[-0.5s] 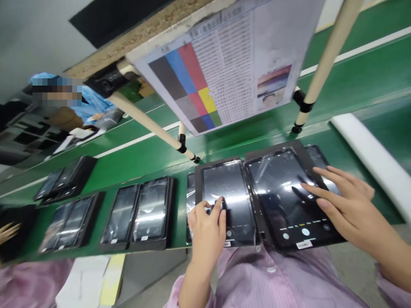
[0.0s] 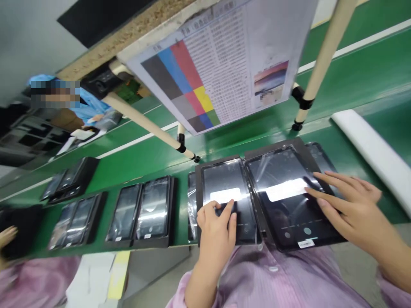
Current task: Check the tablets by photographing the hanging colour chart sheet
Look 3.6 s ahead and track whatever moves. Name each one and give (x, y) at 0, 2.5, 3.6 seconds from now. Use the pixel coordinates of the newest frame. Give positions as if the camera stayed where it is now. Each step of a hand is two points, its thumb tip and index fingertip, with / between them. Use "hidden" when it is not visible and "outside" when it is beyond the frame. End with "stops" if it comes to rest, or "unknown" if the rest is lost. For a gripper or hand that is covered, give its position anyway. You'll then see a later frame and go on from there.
black tablet: (125, 213) (125, 213) (108, 251)
black tablet: (154, 208) (154, 208) (169, 212)
black tray: (141, 214) (124, 225) (59, 298)
left hand: (228, 214)/(233, 200) (107, 244)/(105, 246) (62, 303)/(75, 303)
right hand: (323, 198)/(308, 192) (147, 227)/(162, 215) (168, 189)/(166, 196)

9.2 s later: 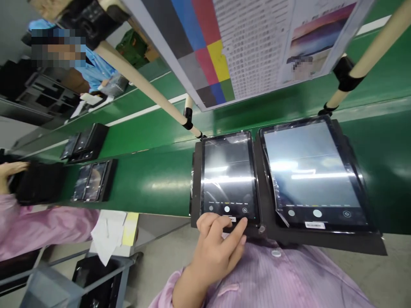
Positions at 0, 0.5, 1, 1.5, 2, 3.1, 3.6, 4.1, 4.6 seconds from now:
black tablet: (228, 177) (228, 177) (219, 175) (219, 175) (214, 177) (242, 160) (243, 161) (239, 161) (228, 185)
left hand: (236, 233)/(244, 222) (218, 221)/(214, 197) (194, 207)/(186, 187) (198, 208)/(194, 189) (179, 182)/(186, 175) (241, 219)/(171, 196) (243, 212)/(169, 202) (245, 212)/(171, 201) (179, 215)/(180, 193)

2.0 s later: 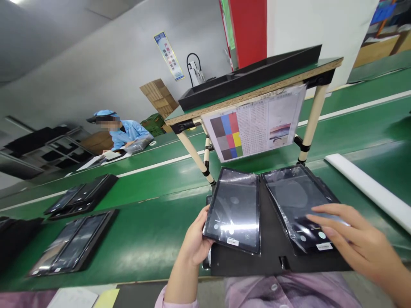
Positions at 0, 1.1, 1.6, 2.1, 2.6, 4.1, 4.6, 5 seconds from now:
black tablet: (234, 210) (258, 186) (259, 187) (256, 188) (252, 207) (231, 236) stops
black tablet: (303, 205) (303, 205) (303, 205) (303, 205) (303, 205) (303, 205) (329, 208) (282, 192)
left hand: (213, 209)/(214, 207) (266, 233)/(217, 212) (266, 228)/(218, 214) (267, 230)/(217, 215) (220, 231)/(217, 216) (262, 227)/(256, 203) (313, 237)/(288, 205) (286, 239)/(233, 206)
right hand: (325, 227)/(307, 219) (304, 194)/(282, 196) (302, 194)/(282, 196) (302, 194)/(280, 196) (305, 204)/(281, 182) (338, 189)/(329, 180) (357, 189)/(342, 180) (358, 190)/(325, 180)

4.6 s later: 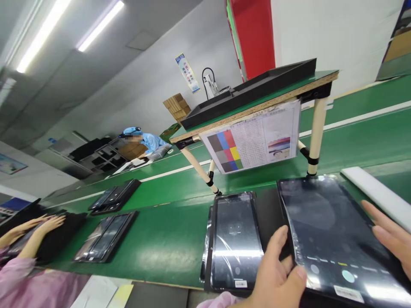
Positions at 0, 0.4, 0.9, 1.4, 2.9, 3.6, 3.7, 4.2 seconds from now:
black tablet: (334, 235) (272, 220) (256, 211) (256, 211) (288, 246) (303, 236) stops
left hand: (299, 270)/(282, 228) (263, 268)/(222, 224) (258, 259)/(211, 235) (262, 257)/(211, 234) (238, 242)/(238, 225) (237, 247)/(240, 230) (231, 245)/(236, 233) (227, 240)/(230, 228)
right hand: (361, 218)/(352, 203) (334, 226)/(305, 209) (302, 208)/(274, 202) (303, 211)/(277, 213) (342, 221)/(313, 180) (307, 234)/(293, 225) (303, 237)/(290, 228) (331, 231)/(312, 227)

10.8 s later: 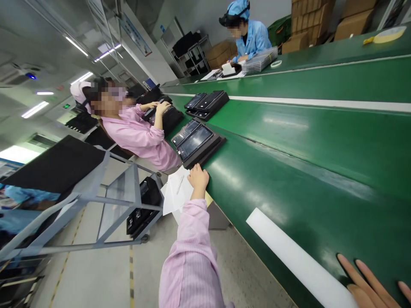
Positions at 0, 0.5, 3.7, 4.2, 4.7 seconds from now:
black tray: (196, 144) (196, 161) hidden hidden hidden
black tablet: (186, 134) (184, 147) hidden outside outside
black tablet: (196, 144) (194, 162) hidden hidden hidden
left hand: (205, 167)/(199, 164) (190, 179)/(190, 180) unknown

